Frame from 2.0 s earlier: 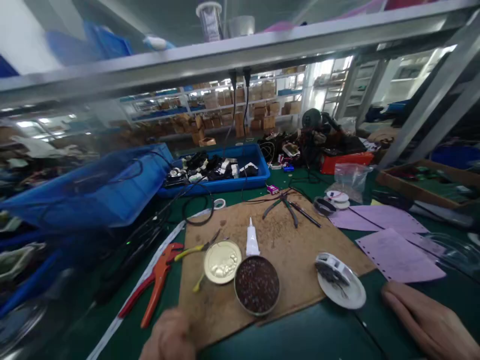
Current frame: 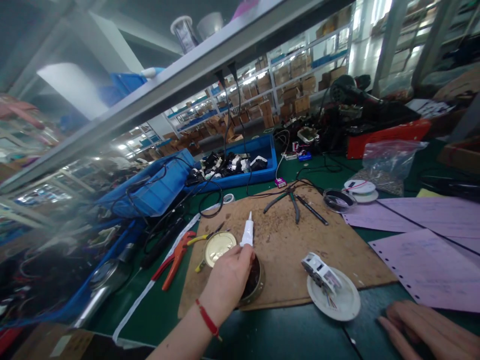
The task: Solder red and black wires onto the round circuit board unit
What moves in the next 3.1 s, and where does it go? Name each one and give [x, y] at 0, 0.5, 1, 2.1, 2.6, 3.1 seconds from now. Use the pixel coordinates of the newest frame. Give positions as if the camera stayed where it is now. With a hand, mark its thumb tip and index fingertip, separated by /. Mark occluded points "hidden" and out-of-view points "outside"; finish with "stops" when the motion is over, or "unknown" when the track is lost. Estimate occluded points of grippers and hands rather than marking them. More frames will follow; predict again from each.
round circuit board unit with white cover: [329, 286] [329, 286] [329, 294] outside [340, 358] [319, 271]
small dark stick: hidden [242, 269] [288, 298] hidden hidden hidden
left hand: [246, 262]/[252, 262] [244, 273]/[231, 273] [277, 302]/[272, 305] [282, 349]/[295, 336] [278, 353]/[297, 348] [252, 233]/[242, 238]

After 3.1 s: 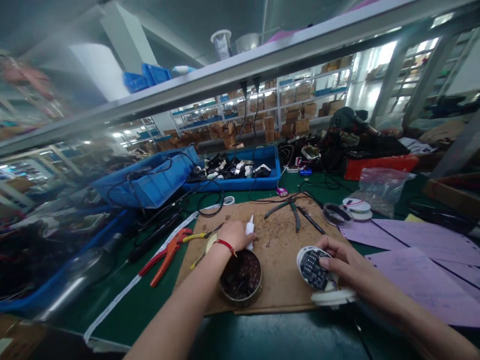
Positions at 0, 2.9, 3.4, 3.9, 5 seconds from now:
white glue tube: [250, 229] hidden hidden [259, 286] [249, 219]
right hand: [314, 253]/[315, 256] [314, 258]/[320, 265] stops

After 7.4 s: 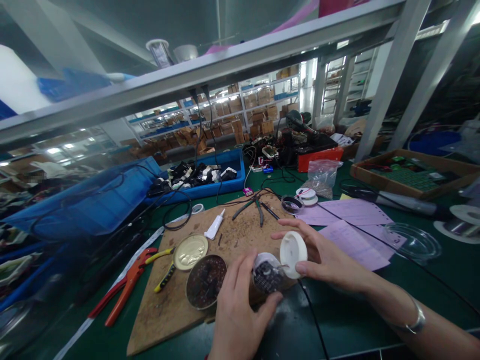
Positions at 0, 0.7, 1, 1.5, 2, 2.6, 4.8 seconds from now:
round circuit board unit with white cover: [279, 265] [294, 278] [288, 275] [275, 272] [286, 275] [285, 278] [269, 269]
left hand: [271, 291]/[256, 254] [263, 275]/[275, 268] [272, 296]/[262, 263] [267, 290]/[256, 280] [266, 284]/[253, 256] [268, 282]/[252, 260] unknown
right hand: [294, 269]/[281, 225] [298, 322]/[264, 246] [297, 314]/[266, 246] [283, 289]/[269, 251] [294, 292]/[283, 253] [295, 290]/[286, 256] outside

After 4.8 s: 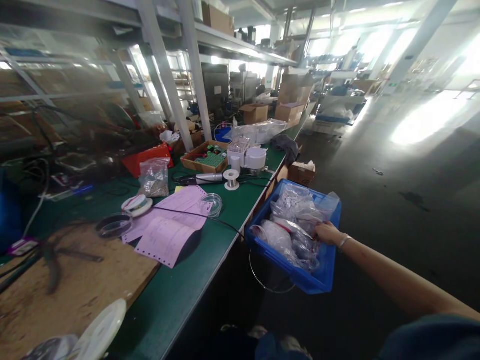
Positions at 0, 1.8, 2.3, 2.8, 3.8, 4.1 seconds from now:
bunch of thin colored wires: hidden [292, 272] [270, 289] [251, 304] [246, 303] [290, 266]
right hand: [312, 238]/[315, 238] [299, 258]/[300, 262] [311, 241]/[315, 239] unknown

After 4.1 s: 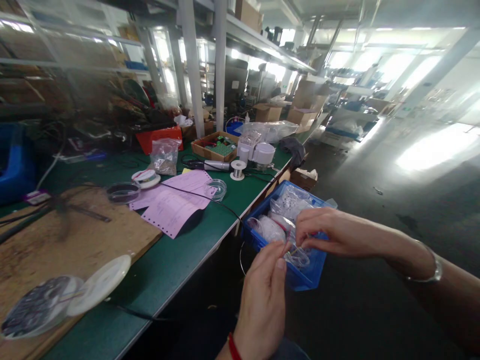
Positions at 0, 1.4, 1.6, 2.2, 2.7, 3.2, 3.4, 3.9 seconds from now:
bunch of thin colored wires: [287, 249] [239, 274] stops
left hand: [279, 260]/[289, 255] [241, 287]/[244, 313] [242, 289]/[244, 314] [245, 287]/[245, 313] [241, 290]/[242, 316] [243, 292]/[244, 317] stops

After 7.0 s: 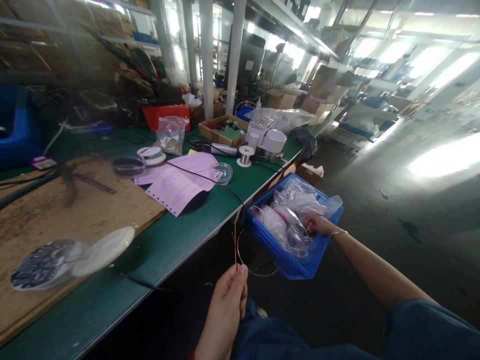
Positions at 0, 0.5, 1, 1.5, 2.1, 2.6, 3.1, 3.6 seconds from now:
bunch of thin colored wires: [236, 254] [238, 255] [238, 257] [245, 231] [240, 248] stops
left hand: [247, 263]/[243, 288] [249, 266]/[244, 291] [249, 267]/[244, 291] [255, 242]/[265, 242] [247, 259]/[251, 273] [248, 259]/[252, 278] stops
right hand: [302, 226]/[305, 227] [305, 224]/[308, 226] [305, 220]/[308, 223] [316, 203]/[316, 200] [305, 226]/[309, 226] stops

